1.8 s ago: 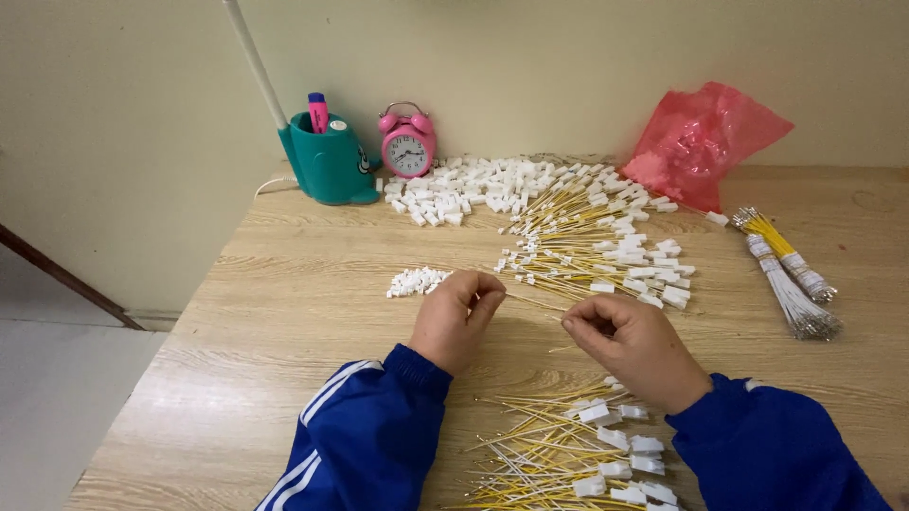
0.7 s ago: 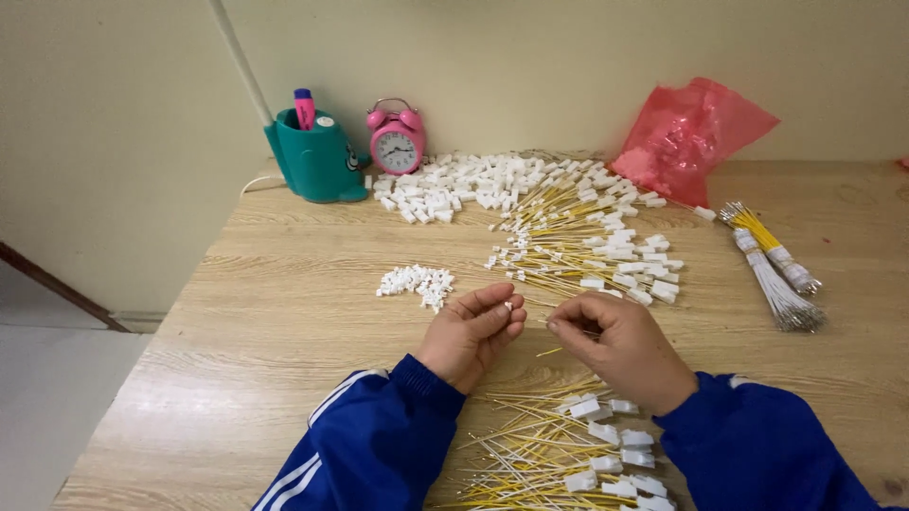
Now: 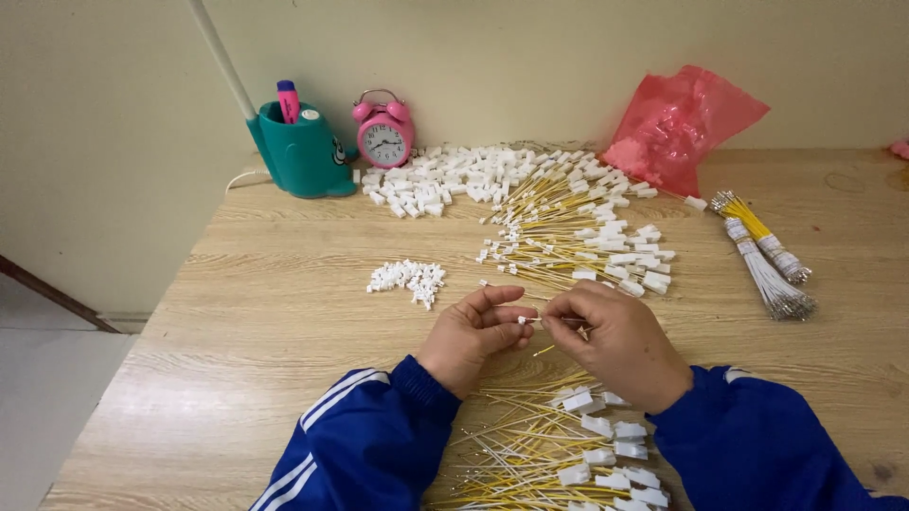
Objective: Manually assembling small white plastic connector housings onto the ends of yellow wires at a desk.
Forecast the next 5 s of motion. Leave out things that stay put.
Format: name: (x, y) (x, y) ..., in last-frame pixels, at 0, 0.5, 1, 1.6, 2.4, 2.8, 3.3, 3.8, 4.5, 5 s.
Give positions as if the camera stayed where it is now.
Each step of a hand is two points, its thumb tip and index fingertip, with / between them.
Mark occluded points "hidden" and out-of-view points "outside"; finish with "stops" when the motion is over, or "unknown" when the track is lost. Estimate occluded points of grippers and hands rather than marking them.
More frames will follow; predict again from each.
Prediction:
left hand: (523, 333)/(522, 294) (524, 331)/(522, 296) (520, 323)/(515, 296) (522, 326)/(520, 302) (522, 334)/(523, 309) (526, 339)/(524, 310) (525, 327)/(527, 319) (516, 316)/(518, 312) stops

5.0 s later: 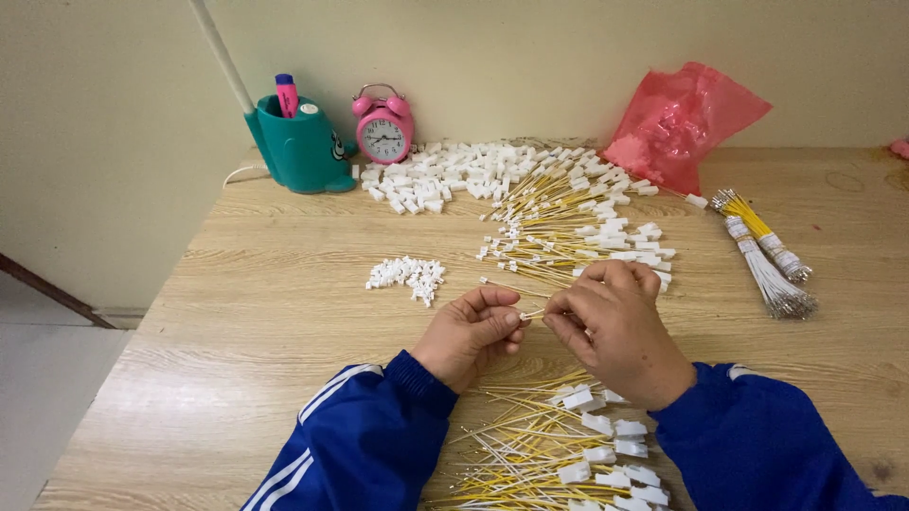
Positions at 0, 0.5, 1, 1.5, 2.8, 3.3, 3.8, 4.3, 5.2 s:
yellow and white wire pair with white plug: (554, 312) (557, 314) (557, 316) (557, 317) (578, 292) (576, 292) hidden hidden hidden
small white connector housing: (523, 317) (523, 318) (525, 318) (527, 318) (550, 316) (545, 317) hidden hidden hidden
yellow and white wire pair with white plug: hidden hidden hidden hidden (596, 340) (587, 329) (577, 305) (569, 315) (557, 301)
left hand: (520, 319)/(516, 303) (519, 319)/(516, 303) (522, 320)/(516, 304) (522, 322)/(516, 303) (503, 301)/(507, 288) (515, 307)/(523, 303) (520, 308)/(531, 311) (522, 302)/(528, 311) (492, 274)/(521, 298)
right hand: (553, 315)/(553, 315) (552, 318)/(553, 318) (548, 317)/(549, 323) (550, 316)/(550, 323) (593, 281)/(580, 274) (590, 341)/(605, 349) (585, 311)/(586, 315) (571, 324)/(575, 324) (561, 312)/(570, 312)

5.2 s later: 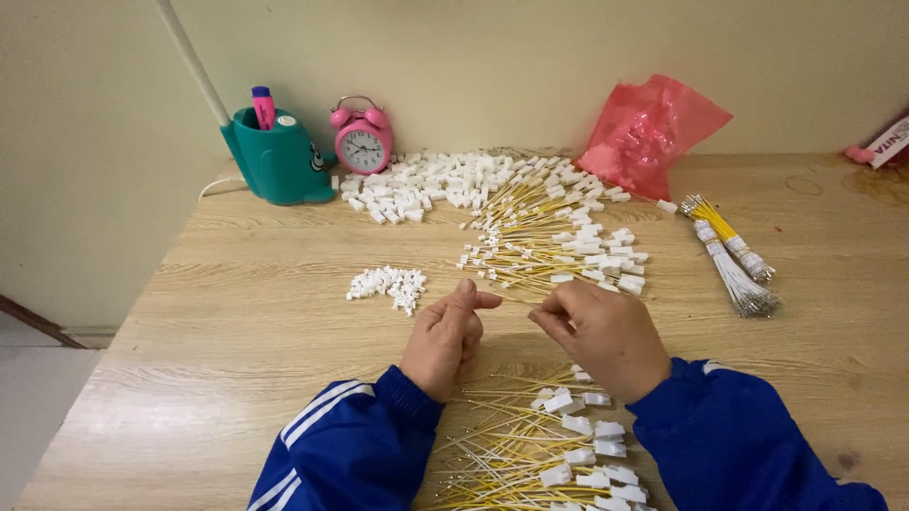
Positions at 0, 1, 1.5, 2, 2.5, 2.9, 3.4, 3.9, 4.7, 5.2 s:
yellow and white wire pair with white plug: (534, 305) (528, 292) (543, 290) (542, 312) (551, 296) (531, 323) stops
left hand: (470, 280)/(499, 304) (473, 292)/(485, 301) (486, 298)/(493, 308) (534, 325)/(527, 304) (493, 317)/(491, 320) (516, 335)/(515, 336) (515, 334)/(511, 332) (514, 325)/(514, 326) (507, 316)/(511, 314) (500, 314)/(506, 317)
right hand: (539, 316)/(547, 315) (586, 281)/(573, 272) (604, 254)/(591, 264) (550, 290)/(538, 295) (611, 266)/(607, 280) (534, 311)/(522, 312) (531, 317)/(530, 331) (534, 314)/(530, 325) (538, 307)/(535, 331) (526, 324)/(524, 323)

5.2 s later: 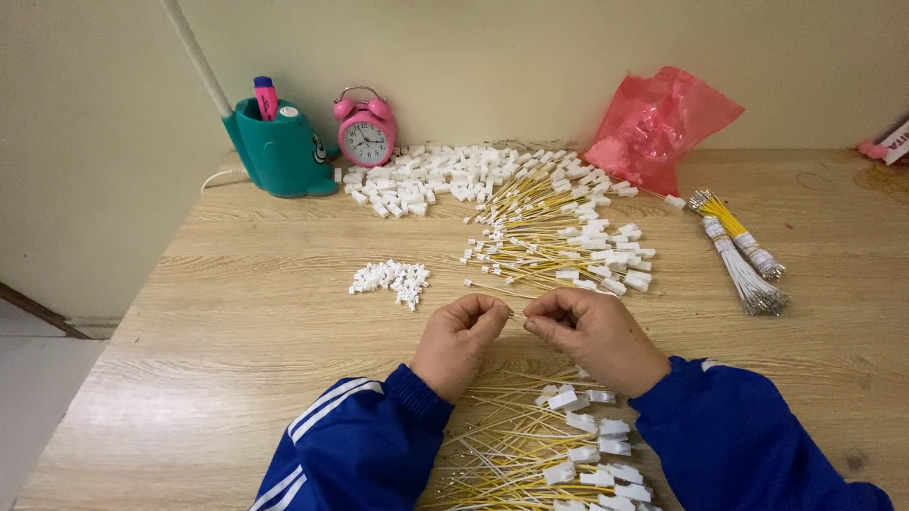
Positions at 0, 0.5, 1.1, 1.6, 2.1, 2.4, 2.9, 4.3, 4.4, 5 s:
small white connector housing: (510, 314) hidden hidden (495, 302) (502, 303) (501, 305) (501, 305) (512, 316) stops
left hand: (504, 309)/(510, 312) (469, 323)/(478, 292) (489, 299)/(498, 305) (493, 305)/(503, 293) (498, 305)/(499, 300) (495, 306)/(499, 299) (495, 305)/(499, 303) (507, 309)/(511, 318) stops
right hand: (531, 320)/(529, 318) (543, 308)/(535, 314) (544, 305)/(538, 318) (545, 305)/(539, 320) (538, 310)/(533, 324) (537, 308)/(533, 325) (538, 311)/(532, 325) (534, 318)/(540, 327) stops

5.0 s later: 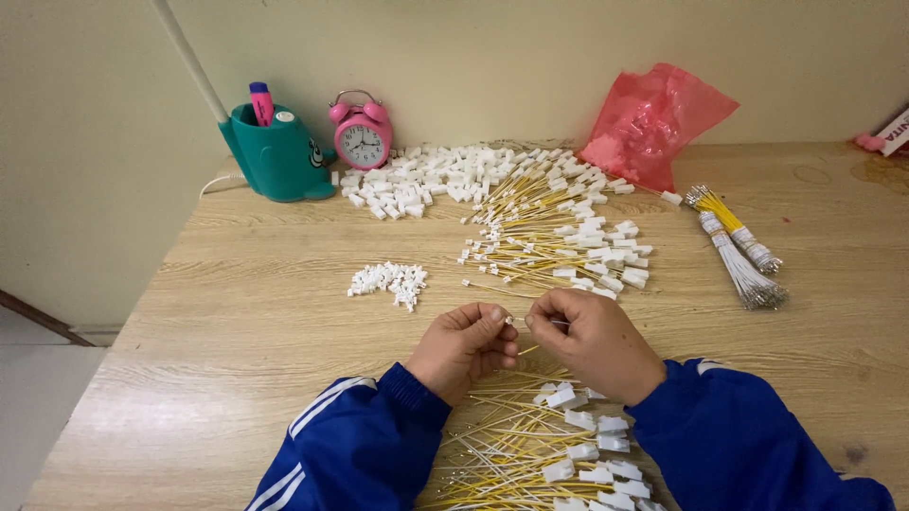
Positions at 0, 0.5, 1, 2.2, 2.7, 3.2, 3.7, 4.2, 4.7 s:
yellow and white wire pair with white plug: (552, 325) (552, 326) (550, 326) (538, 312) stops

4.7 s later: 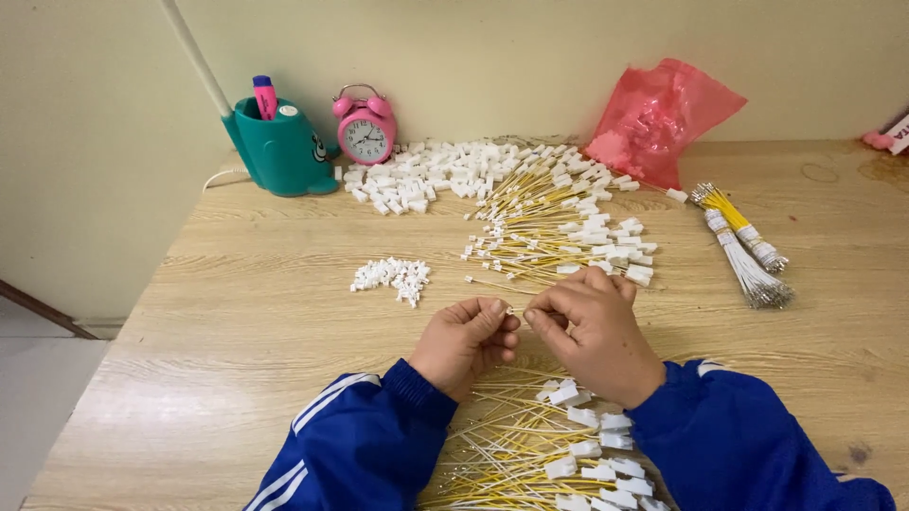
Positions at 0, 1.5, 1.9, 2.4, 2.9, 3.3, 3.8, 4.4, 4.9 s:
yellow and white wire pair with white plug: (543, 312) (536, 294) (528, 295) stops
small white connector housing: (510, 309) (485, 286) (477, 289) stops
yellow and white wire pair with white plug: hidden (549, 372) (549, 372) (548, 366) (557, 362) (550, 363) (545, 352) (554, 300) (502, 332)
left hand: (503, 302)/(510, 314) (480, 287)/(482, 284) (442, 286)/(441, 259) (449, 285)/(458, 270) (523, 353)/(527, 319) (521, 362)/(517, 357) (501, 381)/(492, 373) (497, 372)/(480, 355) (519, 329)/(518, 318)
right hand: (529, 315)/(531, 324) (553, 291)/(546, 273) (590, 362)/(588, 350) (588, 366)/(593, 358) (583, 361)/(581, 351) (578, 360)/(580, 353) (577, 339)/(578, 336) (616, 303)/(612, 292) (539, 329)/(526, 316)

